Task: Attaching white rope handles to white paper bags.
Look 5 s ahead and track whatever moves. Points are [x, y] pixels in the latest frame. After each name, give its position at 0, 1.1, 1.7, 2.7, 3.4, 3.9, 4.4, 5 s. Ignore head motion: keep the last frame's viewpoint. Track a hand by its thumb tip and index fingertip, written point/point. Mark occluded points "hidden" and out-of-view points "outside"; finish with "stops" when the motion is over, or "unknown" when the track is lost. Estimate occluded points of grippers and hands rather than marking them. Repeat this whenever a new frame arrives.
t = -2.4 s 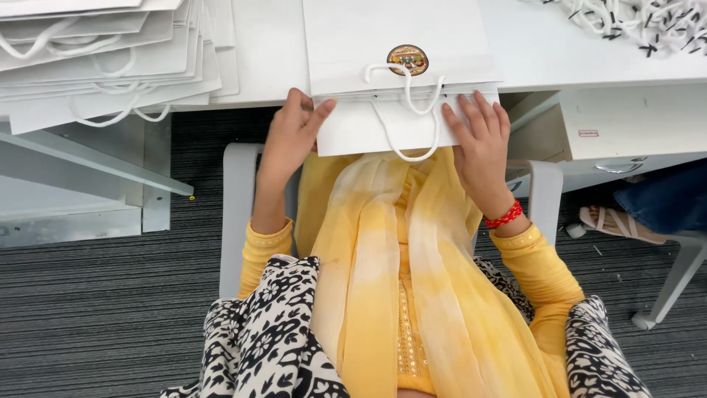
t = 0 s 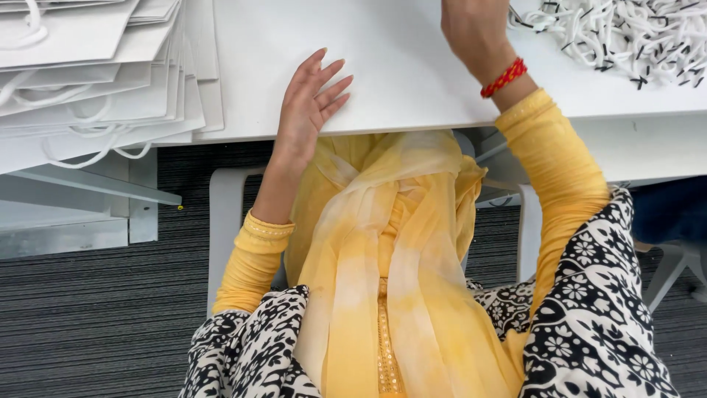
left hand: [315, 69]/[323, 51] [348, 93]/[333, 52] [315, 31]/[306, 57] [307, 43]/[295, 50] [341, 100]/[331, 85] [362, 89]/[356, 67] [345, 85]/[352, 73] [354, 89]/[349, 82]
right hand: [455, 2]/[450, 4] [549, 41]/[539, 15] [488, 72]/[513, 50] unknown

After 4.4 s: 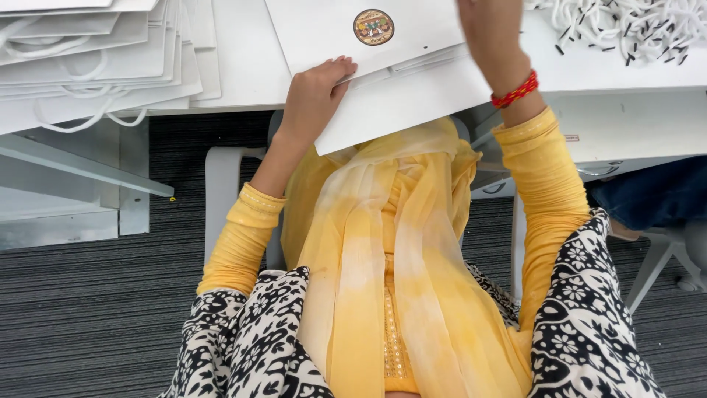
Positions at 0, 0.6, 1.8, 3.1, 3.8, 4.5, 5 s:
white paper bag with round logo: [381, 61] [385, 63] [390, 69] [389, 70] [388, 70] [377, 73] [370, 73]
white rope handle with black tips: hidden [438, 41] [424, 44] [424, 45] [426, 73] [409, 67] [389, 47]
left hand: [346, 79]/[353, 67] [354, 83]/[350, 76] [355, 74]/[358, 71] [354, 81]/[364, 73] [351, 90]/[358, 70] [342, 89]/[339, 57] [342, 85]/[339, 59]
right hand: [459, 2]/[464, 9] [373, 71]/[367, 68] [371, 78]/[374, 71] [391, 62]/[388, 50] [490, 69]/[491, 64] [464, 28]/[455, 32] [422, 52]/[426, 43]

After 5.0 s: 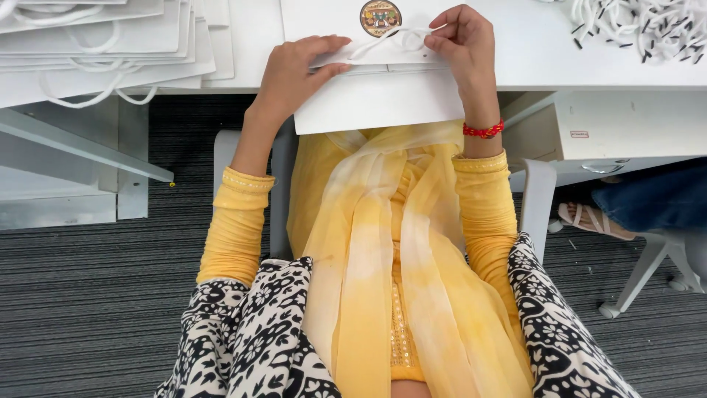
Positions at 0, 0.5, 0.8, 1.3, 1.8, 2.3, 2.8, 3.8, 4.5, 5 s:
left hand: [348, 69]/[346, 42] [348, 70]/[345, 46] [347, 69]/[344, 47] [346, 68]/[344, 46] [346, 69]/[343, 46] [346, 68]/[345, 46] [342, 50]/[342, 48] [343, 48]/[341, 46] [340, 45]/[337, 48] [348, 48]/[343, 49]
right hand: [432, 38]/[436, 27] [436, 44]/[433, 37] [438, 47]/[429, 44] [437, 34]/[444, 39] [439, 47]/[431, 41] [438, 45]/[432, 43] [433, 44]/[429, 37] [435, 53]/[431, 54] [431, 58]/[426, 57] [434, 41]/[443, 49]

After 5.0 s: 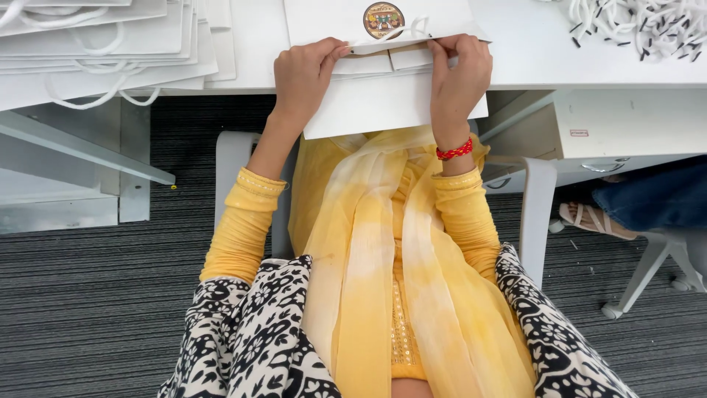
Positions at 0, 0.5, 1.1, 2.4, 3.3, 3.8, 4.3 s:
white rope handle with black tips: hidden hidden hidden [473, 8] [449, 32] [456, 37] [451, 47]
left hand: [348, 46]/[343, 47] [347, 47]/[342, 47] [349, 62]/[350, 55] [342, 18]/[343, 8] [353, 45]/[365, 38] [356, 50]/[371, 42] [361, 60]/[356, 59]
right hand: [433, 40]/[442, 47] [432, 57]/[441, 59] [446, 25]/[453, 26] [471, 12]/[469, 6] [363, 55]/[379, 55] [381, 61]/[386, 45] [378, 67]/[385, 63]

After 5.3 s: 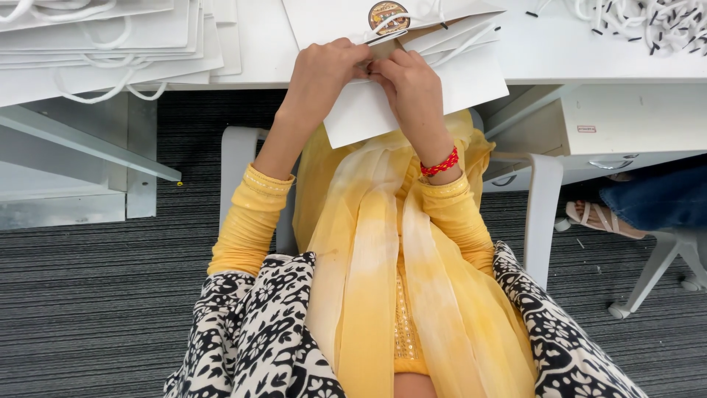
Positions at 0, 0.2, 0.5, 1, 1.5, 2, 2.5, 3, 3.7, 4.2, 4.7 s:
white rope handle with black tips: [455, 51] [455, 52] [456, 55] [450, 61] [450, 59] [441, 85] [432, 111] [420, 108] stops
left hand: [364, 70]/[365, 61] [364, 70]/[366, 61] [361, 75]/[371, 59] [366, 76]/[378, 67] [422, 70]/[429, 19] [418, 24]/[404, 25] [412, 15]/[399, 20] [414, 15]/[395, 27] [412, 15]/[398, 26] [419, 36]/[405, 39] [422, 52]/[407, 46]
right hand: [375, 76]/[373, 69] [375, 73]/[373, 72] [381, 66]/[382, 65] [503, 53]/[508, 35] [505, 52]/[510, 46] [602, 69]/[606, 69] [460, 62]/[465, 57] [446, 49]/[467, 51] [442, 46]/[463, 45] [445, 45]/[445, 45] [455, 42]/[458, 47]

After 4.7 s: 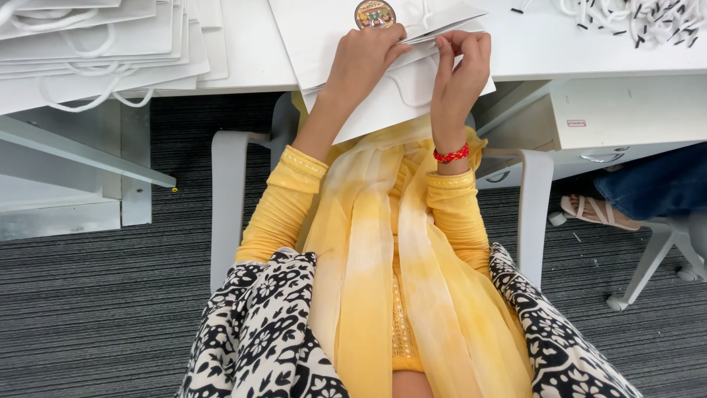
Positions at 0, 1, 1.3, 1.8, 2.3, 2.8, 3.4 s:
white paper bag with round logo: [384, 53] [385, 57] [385, 58] [386, 57] [388, 64] [402, 11] [377, 53]
white rope handle with black tips: [420, 20] [423, 32] [380, 75] [406, 109] [400, 101] [417, 6] [391, 85]
white rope handle with black tips: [407, 102] [422, 71] [414, 85] [401, 109] [389, 103] [388, 100] [386, 94]
left hand: [411, 48]/[397, 42] [391, 42]/outside [354, 101]/[347, 30] [356, 138]/[344, 65] [343, 143]/[344, 79] outside [302, 149]/[285, 91]
right hand: [443, 37]/[446, 42] [421, 83]/[416, 56] [413, 63]/[383, 38] [422, 121]/[421, 110] [434, 118]/[408, 87] [457, 42]/[429, 12] [421, 82]/[397, 78]

